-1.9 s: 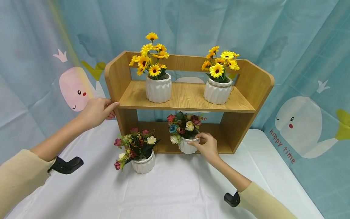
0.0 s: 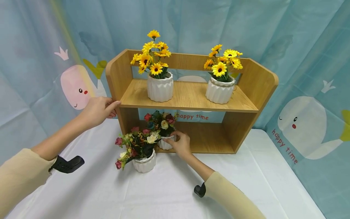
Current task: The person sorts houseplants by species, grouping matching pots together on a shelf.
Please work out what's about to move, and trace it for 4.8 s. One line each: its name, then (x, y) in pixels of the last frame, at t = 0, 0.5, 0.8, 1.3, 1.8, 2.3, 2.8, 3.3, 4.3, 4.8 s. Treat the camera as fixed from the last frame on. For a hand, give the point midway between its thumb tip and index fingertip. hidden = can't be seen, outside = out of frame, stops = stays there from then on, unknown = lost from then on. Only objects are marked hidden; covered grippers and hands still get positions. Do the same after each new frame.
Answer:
white pot of mauve and cream roses: (140, 151) (140, 151) (140, 151) (140, 151) (140, 151) (140, 151) (141, 151) (140, 151) (140, 157) (151, 161)
right hand: (163, 139) (165, 138) (164, 143) (157, 152) (147, 158) (142, 161) (140, 162) (140, 163) (142, 168) (155, 173)

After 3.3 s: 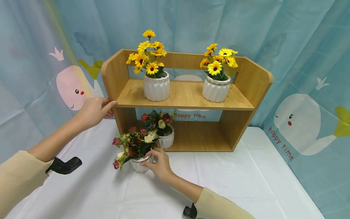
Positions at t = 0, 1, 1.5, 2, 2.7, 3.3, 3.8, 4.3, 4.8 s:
white pot of mauve and cream roses: (138, 151) (137, 156) (148, 161) (160, 162) (179, 156) (191, 145) (197, 136) (200, 131) (201, 130)
right hand: (138, 163) (140, 168) (153, 172) (165, 175) (184, 169) (194, 156) (200, 146) (200, 140) (201, 137)

